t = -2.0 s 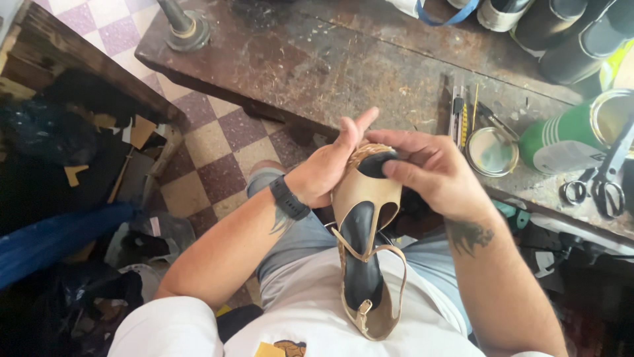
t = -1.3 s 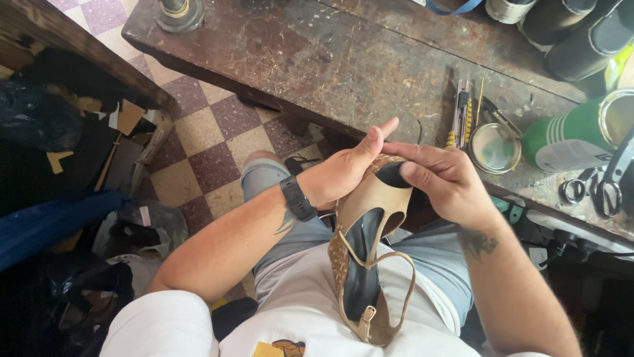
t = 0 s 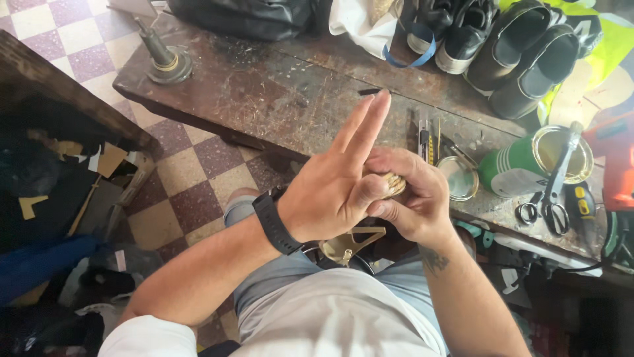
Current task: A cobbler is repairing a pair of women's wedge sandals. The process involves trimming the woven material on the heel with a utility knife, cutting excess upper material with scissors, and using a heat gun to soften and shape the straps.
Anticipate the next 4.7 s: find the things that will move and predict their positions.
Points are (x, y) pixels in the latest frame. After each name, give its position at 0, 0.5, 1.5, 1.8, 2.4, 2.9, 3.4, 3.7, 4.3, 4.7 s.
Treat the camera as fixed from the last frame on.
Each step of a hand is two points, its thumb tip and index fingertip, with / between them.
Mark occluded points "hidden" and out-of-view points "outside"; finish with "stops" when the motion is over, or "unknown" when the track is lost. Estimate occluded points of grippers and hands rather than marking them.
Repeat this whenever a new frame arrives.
beige wedge sandal: (355, 233) (352, 235) (373, 281) (359, 248) (348, 242) (357, 238) (358, 243) (355, 251) (349, 257) (350, 258)
large black-handled scissors: (544, 195) (544, 195) (544, 195) (544, 195) (544, 195) (554, 198) (534, 279) (438, 252) (397, 219) (399, 219)
left hand: (376, 189)/(380, 100) (349, 150)/(371, 102) (389, 199)/(398, 180) (363, 174)/(382, 161) (347, 178)/(358, 173) (349, 177)/(356, 177) (362, 186)/(366, 150) (367, 194)/(367, 149) (359, 203)/(358, 149) (363, 205)/(364, 151)
right hand: (372, 208)/(375, 164) (386, 187)/(370, 153) (406, 181)/(401, 200) (424, 150)/(439, 140) (412, 176)/(426, 157) (539, 214)/(554, 207) (525, 288)/(522, 280) (413, 290)/(434, 250) (392, 241)/(407, 219) (389, 238)/(405, 220)

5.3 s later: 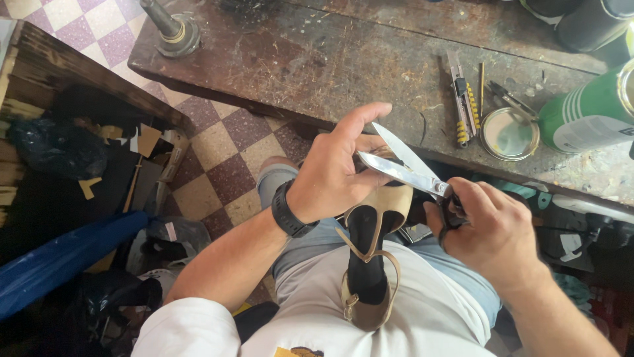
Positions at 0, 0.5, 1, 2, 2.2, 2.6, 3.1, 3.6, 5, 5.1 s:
beige wedge sandal: (372, 236) (376, 235) (384, 232) (343, 199) (342, 202) (342, 203) (339, 205) (343, 210) (305, 196) (306, 196)
large black-handled scissors: (438, 187) (469, 181) (497, 163) (487, 169) (482, 167) (481, 166) (477, 167) (482, 123) (483, 178) (483, 177)
left hand: (393, 179)/(389, 109) (411, 182)/(399, 93) (415, 176)/(400, 109) (351, 189)/(372, 132) (350, 191)/(375, 135) (352, 191)/(377, 135) (352, 192)/(372, 137) (352, 196)/(377, 139) (309, 185)/(343, 118) (308, 185)/(344, 118)
right hand: (434, 204)/(451, 188) (479, 196)/(494, 186) (459, 203)/(472, 162) (487, 172)/(508, 156) (489, 167)/(503, 155) (491, 167)/(504, 154) (493, 170)/(507, 166) (435, 175)/(445, 132) (500, 181)/(496, 168) (499, 181)/(496, 168)

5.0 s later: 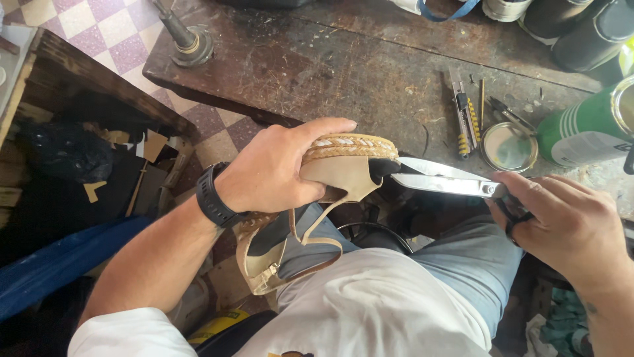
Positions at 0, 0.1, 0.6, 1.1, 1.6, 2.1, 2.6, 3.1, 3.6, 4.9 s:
beige wedge sandal: (315, 201) (316, 202) (317, 205) (314, 210) (315, 207) (313, 209) (317, 213) (333, 208) (351, 189) (315, 115)
large black-handled scissors: (486, 187) (486, 187) (483, 188) (483, 186) (492, 183) (485, 184) (476, 188) (461, 136) (439, 69) (426, 195)
left hand: (319, 190)/(353, 128) (318, 190)/(354, 128) (321, 194)/(359, 132) (321, 195)/(360, 138) (320, 194)/(360, 138) (320, 194)/(360, 138) (325, 197)/(365, 141) (354, 190)/(361, 123) (319, 156)/(358, 134) (324, 148)/(290, 105)
right hand: (502, 192)/(498, 179) (501, 192)/(498, 179) (503, 191)/(499, 175) (506, 183)/(501, 170) (509, 186)/(507, 172) (502, 180)/(499, 171) (478, 191)/(500, 191) (429, 179)/(435, 144) (400, 115)/(413, 92) (413, 215)/(436, 192)

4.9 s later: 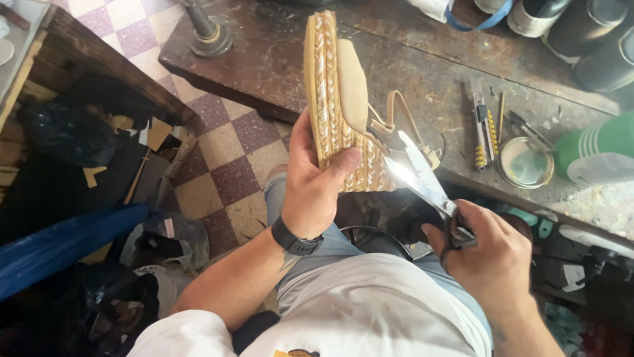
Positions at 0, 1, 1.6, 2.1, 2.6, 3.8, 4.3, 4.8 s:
beige wedge sandal: (347, 119) (444, 199) (403, 243) (406, 254) (409, 254) (403, 239) (404, 232) (421, 246)
large black-handled scissors: (448, 207) (505, 127) (473, 245) (469, 284) (462, 279) (422, 103) (427, 99) (427, 99)
left hand: (356, 153)/(321, 107) (370, 209)/(391, 145) (395, 244)/(398, 172) (393, 244)/(404, 185) (399, 246)/(406, 190) (379, 169)/(390, 167) (387, 208)/(408, 157) (397, 225)/(435, 178)
right hand: (433, 226)/(460, 205) (464, 153)/(469, 142) (449, 270)/(467, 246) (464, 297)/(474, 283) (460, 294)/(469, 281) (411, 134)/(439, 119) (429, 231)/(412, 206) (415, 218)/(425, 187)

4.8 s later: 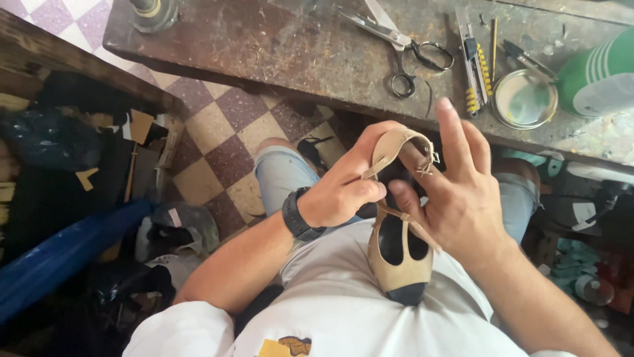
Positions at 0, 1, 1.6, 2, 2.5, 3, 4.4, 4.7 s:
beige wedge sandal: (401, 215) (400, 219) (391, 211) (356, 195) (361, 200) (368, 203) (370, 211) (369, 211)
yellow and black utility knife: (474, 64) (474, 64) (474, 64) (467, 51) (451, 200) (412, 180) (395, 185) (391, 187)
left hand: (374, 195)/(410, 137) (388, 213)/(399, 118) (388, 186)/(395, 112) (372, 148)/(369, 88) (363, 151)/(376, 106) (367, 163)/(389, 107) (367, 174)/(387, 116) (364, 171)/(387, 116)
right hand: (393, 186)/(401, 148) (395, 220)/(385, 179) (460, 122)/(464, 114) (463, 63)/(487, 56) (472, 214)/(447, 191) (410, 187)/(406, 171) (381, 200)/(400, 173) (381, 200)/(399, 180)

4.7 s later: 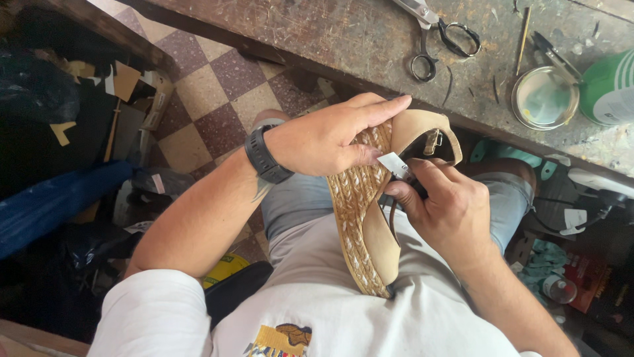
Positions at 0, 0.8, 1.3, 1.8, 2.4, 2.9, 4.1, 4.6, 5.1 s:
beige wedge sandal: (374, 198) (373, 197) (367, 193) (381, 190) (379, 138) (381, 123) (385, 117) (383, 109) (369, 133)
yellow and black utility knife: (406, 177) (419, 173) (466, 197) (423, 181) (423, 127) (427, 116) (436, 103) (471, 104) (486, 136)
left hand: (375, 156)/(407, 98) (374, 155)/(403, 96) (375, 154)/(402, 95) (387, 167)/(390, 155) (385, 100)/(381, 101) (379, 91)/(385, 81) (375, 84)/(380, 89) (348, 61)/(347, 74) (329, 108)/(317, 115)
right hand: (389, 188)/(409, 169) (397, 166)/(422, 190) (434, 190)/(437, 181) (412, 178)/(419, 178) (418, 142)/(415, 117) (418, 138)/(415, 110) (415, 129)/(407, 103) (457, 137)/(446, 103) (483, 155)/(474, 129)

